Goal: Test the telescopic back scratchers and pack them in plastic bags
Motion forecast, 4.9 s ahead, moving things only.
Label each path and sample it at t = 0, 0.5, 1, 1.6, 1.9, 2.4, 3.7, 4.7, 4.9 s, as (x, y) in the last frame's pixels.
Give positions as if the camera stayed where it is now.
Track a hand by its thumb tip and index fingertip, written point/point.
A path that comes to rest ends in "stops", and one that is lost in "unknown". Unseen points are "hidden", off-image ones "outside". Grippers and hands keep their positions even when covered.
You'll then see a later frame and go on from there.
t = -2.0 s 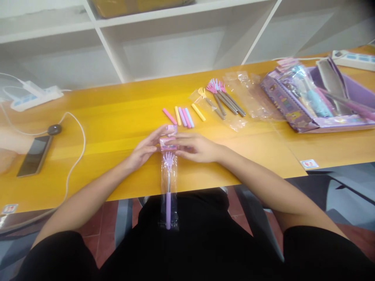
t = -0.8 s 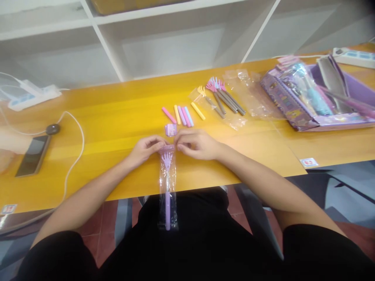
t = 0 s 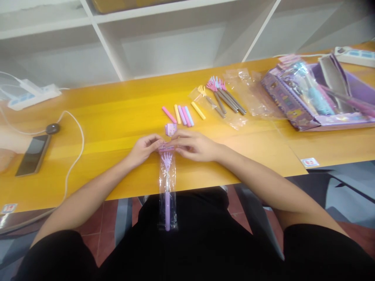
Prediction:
left hand: (165, 141)/(163, 145) (169, 148)/(164, 145) (169, 148)/(163, 144) (171, 149)/(162, 142) (171, 149)/(162, 142) (169, 149)/(161, 142) (167, 150)/(162, 142) (166, 150)/(161, 141) (170, 158)/(168, 142)
right hand: (177, 150)/(166, 150) (174, 153)/(168, 153) (165, 150)/(176, 150) (166, 148)/(177, 151) (166, 149)/(178, 151) (167, 148)/(179, 151) (170, 149)/(180, 151) (165, 175)/(170, 172) (164, 181)/(165, 180)

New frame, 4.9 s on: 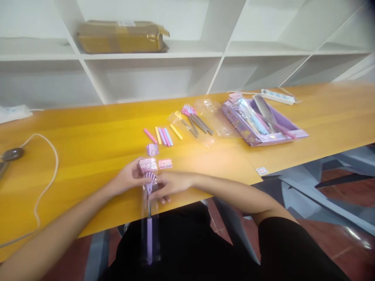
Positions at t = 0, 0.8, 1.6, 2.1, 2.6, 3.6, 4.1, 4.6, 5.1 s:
purple back scratcher in clear plastic bag: (149, 209) (262, 92) hidden hidden hidden hidden hidden hidden hidden
telescopic metal back scratcher with pink claw: hidden hidden (199, 122) (193, 114) (188, 119) (170, 140) (170, 137) stops
pink handle grip: (151, 136) (151, 136) (151, 136) (151, 136) (148, 142) (142, 156) (138, 162) (138, 161) (135, 159)
left hand: (153, 179)/(151, 163) (146, 161)/(151, 154) (149, 166)/(153, 158) (151, 167)/(155, 158) (151, 168)/(154, 159) (144, 162)/(146, 167) (142, 162)/(142, 164) (143, 158)/(147, 153) (143, 157)/(141, 153)
right hand: (147, 204)/(148, 203) (248, 107)/(247, 109) (196, 123)/(199, 121) (192, 118)/(194, 115) unknown

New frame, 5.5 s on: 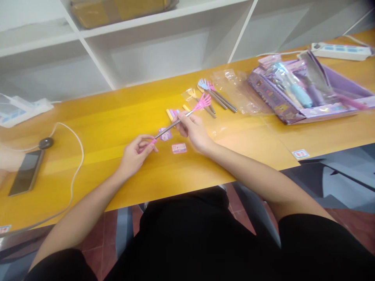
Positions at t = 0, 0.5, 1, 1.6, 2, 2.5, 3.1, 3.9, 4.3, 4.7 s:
telescopic metal back scratcher with pink claw: (182, 119) (181, 121) (180, 120) (180, 120) (182, 123) (179, 126) (173, 132) (167, 137) (162, 123) (154, 87)
pink handle grip: (148, 146) (149, 149) (149, 150) (147, 148) (148, 148) (148, 149) (148, 149) (149, 149) (141, 134) (123, 103)
left hand: (157, 143)/(153, 140) (159, 146)/(157, 143) (158, 147)/(156, 143) (157, 145)/(154, 141) (157, 146)/(154, 142) (157, 147)/(155, 144) (158, 148)/(155, 146) (158, 147)/(156, 145) (147, 133)/(147, 133) (138, 104)/(134, 110)
right hand: (178, 109)/(175, 123) (177, 110)/(176, 124) (176, 112)/(172, 127) (187, 96)/(189, 108) (191, 96)/(192, 106) (187, 110)/(187, 115) (181, 120)/(180, 124) (171, 126)/(173, 130) (166, 115)/(172, 115) (167, 78)/(169, 85)

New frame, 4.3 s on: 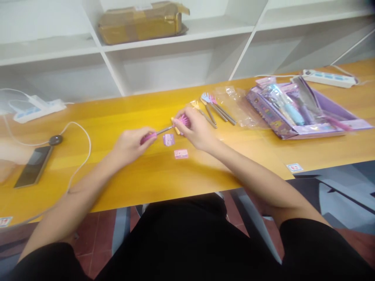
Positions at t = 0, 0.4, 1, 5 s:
telescopic metal back scratcher with pink claw: (168, 129) (166, 98) (164, 102) (190, 57)
pink handle grip: (147, 138) (135, 108) (123, 108) (90, 76)
left hand: (154, 137)/(153, 137) (150, 111)/(146, 116) (143, 108)/(145, 116) (97, 72)/(86, 68)
right hand: (173, 123)/(178, 123) (177, 91)/(178, 97) (170, 101)/(171, 102) (260, 40)/(245, 39)

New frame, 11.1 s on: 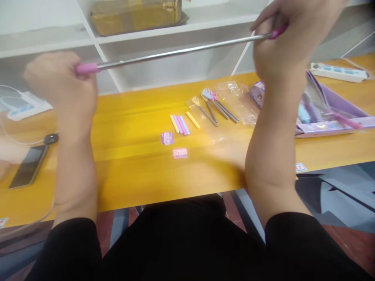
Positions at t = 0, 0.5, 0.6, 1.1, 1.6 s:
telescopic metal back scratcher with pink claw: (187, 51) (157, 90) stops
right hand: (264, 35)/(249, 30) (175, 87)/(164, 87) (175, 86)/(165, 87) (173, 85)/(165, 88) (172, 87)/(165, 90)

